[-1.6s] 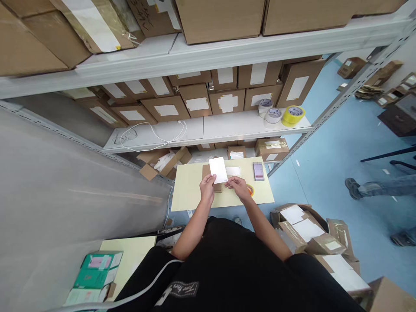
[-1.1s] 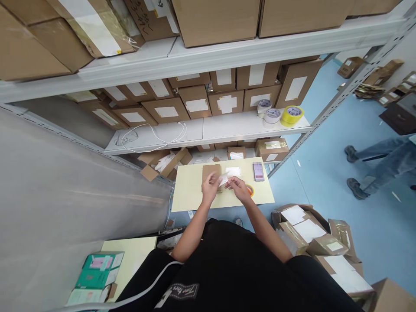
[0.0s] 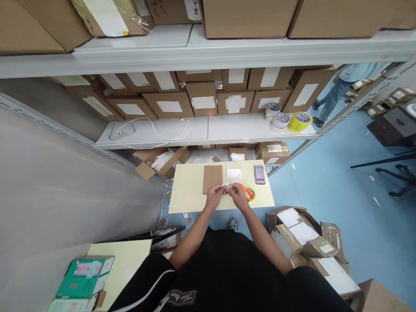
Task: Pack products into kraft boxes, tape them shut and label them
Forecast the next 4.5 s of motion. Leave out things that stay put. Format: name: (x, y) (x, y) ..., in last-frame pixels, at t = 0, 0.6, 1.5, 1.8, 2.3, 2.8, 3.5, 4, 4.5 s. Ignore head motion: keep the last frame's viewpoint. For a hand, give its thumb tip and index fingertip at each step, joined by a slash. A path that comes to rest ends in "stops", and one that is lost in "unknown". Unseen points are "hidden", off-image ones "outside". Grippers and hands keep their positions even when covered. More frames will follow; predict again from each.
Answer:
white shipping label: (226, 186) (206, 173) (158, 183) (190, 172) (209, 176) (211, 177) (202, 176) hidden hidden
white label backing paper: hidden (178, 169) (146, 177) hidden hidden hidden hidden hidden hidden
flat taped kraft box: (213, 178) (213, 178) (213, 178) (213, 178) (213, 178) (212, 178) (206, 177) (197, 175) (228, 175)
left hand: (226, 186)/(228, 188) (172, 172)/(177, 174) (149, 184)/(153, 183) (188, 185)/(187, 178) (205, 181)/(200, 183) (208, 183)/(204, 183) (206, 181)/(205, 176) (196, 184)/(194, 175) (220, 188)/(222, 173)
right hand: (226, 188)/(230, 191) (206, 174)/(210, 172) (154, 176)/(158, 182) (189, 176)/(193, 181) (210, 182)/(213, 183) (215, 184)/(219, 179) (211, 188)/(212, 185) (203, 186)/(208, 180) (227, 192)/(233, 188)

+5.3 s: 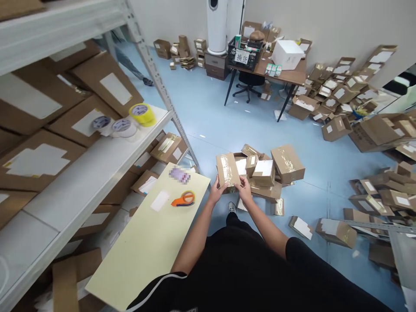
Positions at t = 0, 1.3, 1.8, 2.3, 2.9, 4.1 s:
flat taped kraft box: (228, 171) (255, 160) (246, 161) hidden hidden hidden
orange and blue tape dispenser: (184, 199) (184, 199) (184, 199) (184, 199) (184, 199) (172, 202)
left hand: (227, 183)/(218, 172) (257, 174)/(246, 169) (223, 170)/(216, 165) (157, 214)/(150, 207) (122, 256)/(113, 252) (145, 243)/(147, 238)
right hand: (235, 183)/(237, 177) (264, 166)/(266, 163) (229, 161)/(228, 153) (171, 192)/(169, 182) (144, 219)/(139, 210) (171, 209)/(171, 204)

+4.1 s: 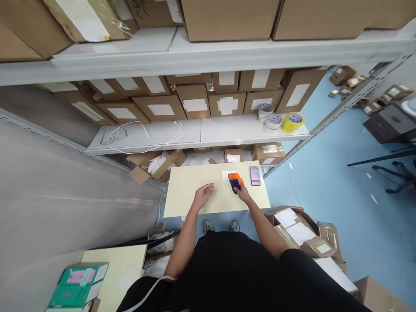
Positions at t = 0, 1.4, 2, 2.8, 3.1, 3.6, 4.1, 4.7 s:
orange and blue tape dispenser: (235, 182) (218, 158) (227, 133) (207, 128) stops
left hand: (214, 188)/(214, 185) (168, 173)/(143, 157) (186, 179)/(184, 166) (248, 175)/(248, 172) stops
right hand: (234, 187)/(236, 184) (202, 165)/(210, 162) (223, 136)/(226, 128) (265, 168)/(267, 164) (260, 169)/(263, 165) (257, 170)/(262, 164) (257, 170)/(264, 164) (262, 171)/(268, 166)

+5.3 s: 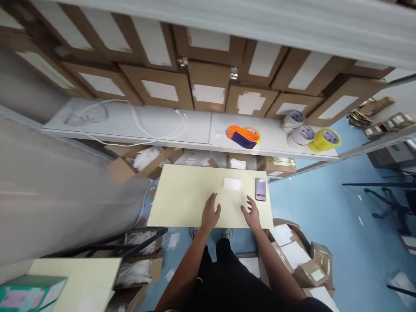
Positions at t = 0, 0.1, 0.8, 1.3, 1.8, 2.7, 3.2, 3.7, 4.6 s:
green and pink product box: hidden hidden outside outside outside outside outside (149, 213) (182, 194)
left hand: (218, 204)/(217, 193) (205, 203)/(203, 191) (120, 222)/(114, 210) (101, 303)/(89, 296) outside unknown
right hand: (242, 205)/(246, 196) (235, 203)/(239, 193) (158, 207)/(156, 191) (131, 255)/(125, 240) outside/(58, 302) outside outside (164, 216)/(162, 206) (192, 204)/(195, 191)

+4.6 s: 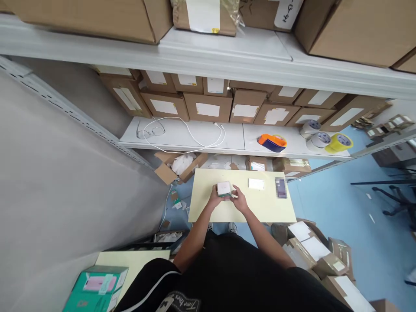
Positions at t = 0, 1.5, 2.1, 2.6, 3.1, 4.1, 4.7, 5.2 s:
white tumbler with metal lid: hidden hidden hidden hidden (228, 194) (247, 174) (239, 166) (244, 161)
left hand: (229, 197)/(222, 186) (228, 194)/(229, 189) (228, 194)/(228, 191) (227, 203)/(228, 189) (228, 204)/(229, 190) (229, 206)/(228, 187) (248, 174)/(237, 150) (249, 163)/(229, 135)
right hand: (231, 199)/(231, 188) (230, 203)/(231, 193) (230, 204)/(232, 193) (230, 196)/(232, 192) (232, 196)/(232, 192) (251, 175)/(255, 164) (247, 171)/(252, 149) (238, 184)/(252, 151)

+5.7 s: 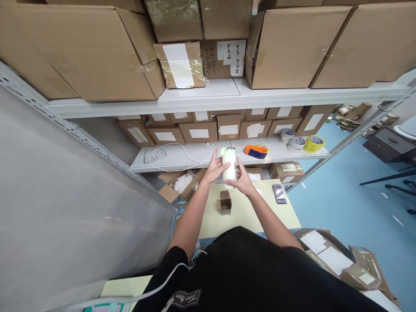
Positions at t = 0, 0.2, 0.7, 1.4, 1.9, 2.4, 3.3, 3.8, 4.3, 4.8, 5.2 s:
green and pink product box: (225, 203) (225, 203) (225, 203) (225, 203) (225, 202) (225, 201) (225, 204) (225, 203) (224, 202) (225, 203) (217, 197)
white tumbler with metal lid: (229, 166) (228, 167) (228, 168) (222, 185) (224, 197) (226, 201) hidden hidden hidden hidden hidden
left hand: (231, 164)/(216, 147) (230, 163)/(216, 148) (229, 163)/(220, 150) (224, 182)/(220, 171) (226, 201)/(224, 190) (219, 200)/(219, 196) (226, 210)/(227, 203) (225, 206)/(227, 203) (226, 207)/(227, 202) (227, 207)/(225, 199) (220, 201)/(216, 196)
right hand: (225, 181)/(238, 157) (224, 181)/(236, 158) (224, 182)/(237, 160) (231, 197)/(234, 185) unknown

